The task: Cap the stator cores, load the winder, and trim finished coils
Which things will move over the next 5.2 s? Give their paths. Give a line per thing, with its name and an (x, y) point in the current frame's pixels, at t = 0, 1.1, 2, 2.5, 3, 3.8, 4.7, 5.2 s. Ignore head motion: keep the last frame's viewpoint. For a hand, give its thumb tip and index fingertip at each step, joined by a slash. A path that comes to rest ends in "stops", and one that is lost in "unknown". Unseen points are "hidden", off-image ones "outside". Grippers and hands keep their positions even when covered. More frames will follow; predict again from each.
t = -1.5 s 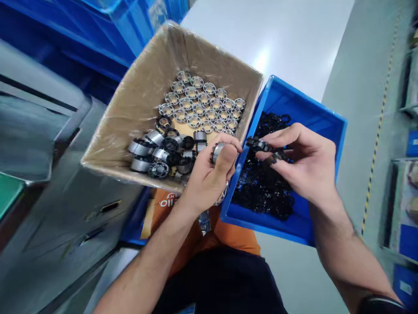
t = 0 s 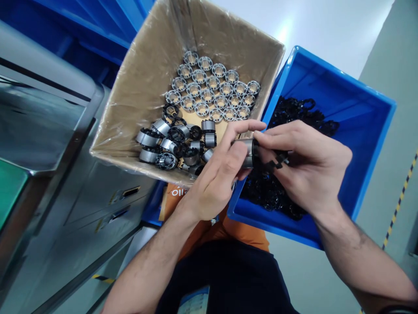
silver stator core: (247, 154) (250, 138) hidden hidden hidden hidden hidden hidden
silver stator core: hidden (239, 119) (250, 146) (251, 148) (250, 132) (243, 146) hidden hidden
silver stator core: hidden hidden (241, 170) (239, 168) (238, 162) hidden (222, 131) (235, 139)
bunch of black plastic end caps: (276, 159) (310, 136) (281, 155) (301, 150) (303, 155) (303, 162) (298, 133) (281, 151)
left hand: (247, 139)/(265, 126) (241, 119)/(242, 113) (246, 121)/(275, 128) (255, 117)/(270, 136) (253, 104)/(264, 113) (275, 145)/(263, 128) (244, 121)/(234, 124) (240, 110)/(250, 137)
right hand: (263, 146)/(250, 141) (286, 130)/(301, 109) (266, 148)/(265, 141) (277, 135)/(278, 123) (276, 141)/(286, 132) (273, 135)/(276, 127) (298, 134)/(288, 129) (264, 160)/(275, 138)

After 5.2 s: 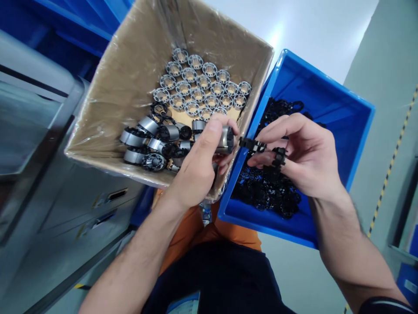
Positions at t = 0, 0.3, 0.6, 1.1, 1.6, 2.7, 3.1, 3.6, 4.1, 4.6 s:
silver stator core: (224, 140) (232, 146) (230, 145) (231, 148) (215, 143) (239, 146) (216, 140) (223, 139) (223, 139) hidden
bunch of black plastic end caps: (268, 152) (259, 163) (260, 165) (258, 168) (275, 145) (248, 147) hidden hidden hidden hidden
bunch of black plastic end caps: hidden hidden hidden hidden hidden hidden hidden hidden (281, 123) (292, 137)
left hand: (225, 111)/(238, 138) (237, 120)/(248, 129) (232, 116)/(249, 127) (233, 121)/(250, 136) (206, 95)/(230, 127) (242, 127)/(256, 134) (236, 148)/(230, 139) (218, 113)/(226, 105) (228, 106)/(230, 101) (239, 119)/(232, 119)
right hand: (251, 161)/(261, 139) (233, 164)/(248, 131) (235, 163)/(243, 135) (231, 168)/(242, 146) (252, 146)/(276, 118) (250, 143)/(248, 146) (268, 123)/(269, 111) (257, 148)/(252, 133) (274, 130)/(272, 115) (260, 133)/(273, 127)

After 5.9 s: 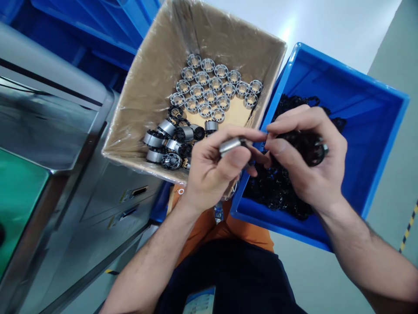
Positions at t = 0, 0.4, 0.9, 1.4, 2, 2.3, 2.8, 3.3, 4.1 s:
silver stator core: (232, 147) (232, 160) (228, 134) (239, 149) (238, 127) (238, 121) (248, 115) stops
silver stator core: hidden hidden (226, 161) (232, 171) (234, 156) (235, 149) (236, 137) (245, 149) (237, 156)
bunch of black plastic end caps: (302, 148) (287, 156) (305, 144) (289, 159) (309, 142) (309, 140) (301, 146) (285, 154) (293, 140)
left hand: (244, 144)/(254, 150) (278, 163)/(259, 157) (232, 119)/(241, 113) (236, 135)/(253, 142) unknown
right hand: (263, 146)/(265, 138) (260, 157)/(245, 149) (246, 170)/(273, 117) (244, 171)/(246, 136) (315, 109)/(296, 118) (268, 143)/(282, 122) (266, 145)/(271, 121) (257, 146)/(254, 143) (271, 142)/(275, 127)

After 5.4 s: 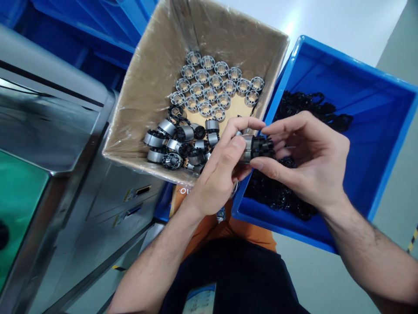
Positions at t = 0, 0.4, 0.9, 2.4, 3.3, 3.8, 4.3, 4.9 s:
silver stator core: (246, 148) (245, 148) (231, 138) hidden (235, 120) stops
silver stator core: hidden hidden hidden (239, 131) (230, 149) (239, 152) (240, 147) (232, 162)
silver stator core: hidden hidden hidden (228, 157) (232, 167) (235, 176) (241, 169) (235, 167)
bunch of black plastic end caps: (265, 148) (265, 150) (289, 117) hidden hidden hidden hidden hidden
bunch of black plastic end caps: hidden hidden hidden (296, 124) (302, 152) (288, 156) (302, 152) (324, 156)
left hand: (254, 126)/(263, 131) (253, 129)/(263, 130) (258, 137)/(249, 116) (249, 112)/(243, 123) (273, 162)/(248, 144) (246, 138)/(257, 119) (249, 134)/(257, 138) (268, 157)/(255, 155)
right hand: (242, 164)/(260, 138) (249, 166)/(260, 141) (271, 133)/(283, 107) (277, 130)/(284, 122) (263, 170)/(265, 152) (242, 180)/(253, 141) (256, 172)/(267, 141) (274, 170)/(285, 153)

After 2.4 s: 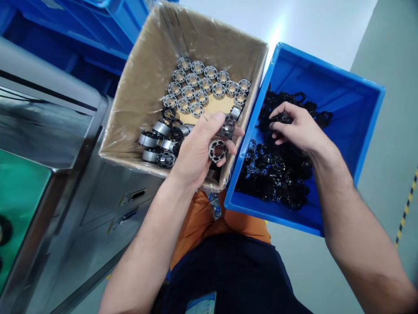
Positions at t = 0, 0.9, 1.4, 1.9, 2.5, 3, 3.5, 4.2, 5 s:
silver stator core: (226, 127) (217, 142) (226, 145) (226, 140) (220, 154) (221, 128) (233, 141) (217, 126) hidden
silver stator core: (217, 151) (220, 159) (223, 165) (228, 159) (222, 157) (218, 156) (226, 163) (224, 150) (222, 136)
bunch of black plastic end caps: (281, 121) (277, 140) (266, 145) (274, 139) (288, 140) (281, 138) (270, 144) (280, 125) (260, 141)
left hand: (232, 110)/(230, 120) (253, 151)/(234, 137) (229, 131)/(240, 116) (229, 126)/(242, 133) (250, 147)/(240, 148) (224, 121)/(234, 112) (235, 129)/(249, 123) (217, 131)/(217, 118) (211, 108)/(236, 134)
right hand: (265, 127)/(271, 119) (246, 158)/(247, 143) (230, 169)/(235, 134) (239, 159)/(246, 133) (253, 156)/(259, 140) (252, 135)/(251, 126) (245, 137)/(241, 133) (276, 99)/(266, 115) (234, 160)/(235, 127)

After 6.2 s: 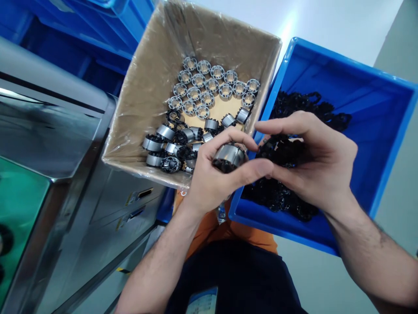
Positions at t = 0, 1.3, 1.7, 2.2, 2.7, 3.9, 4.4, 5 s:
silver stator core: (229, 158) (233, 147) (236, 150) (238, 152) hidden hidden hidden hidden
silver stator core: hidden hidden hidden hidden hidden (228, 141) (236, 163) (232, 153)
silver stator core: hidden hidden hidden hidden hidden (231, 171) (233, 174) (235, 179)
bunch of black plastic end caps: (281, 152) (273, 162) (274, 168) (273, 173) (268, 147) (301, 135) (286, 153) (291, 167)
left hand: (269, 156)/(255, 154) (233, 132)/(247, 140) (237, 137)/(250, 136) (244, 143)/(255, 138) (210, 112)/(202, 90) (246, 129)/(244, 123) (280, 170)/(261, 157) (248, 162)/(250, 148)
right hand: (248, 168)/(251, 135) (241, 175)/(251, 130) (241, 172)/(247, 139) (244, 174)/(245, 140) (261, 162)/(260, 141) (276, 129)/(295, 123) (261, 154)/(264, 142) (256, 149)/(261, 148)

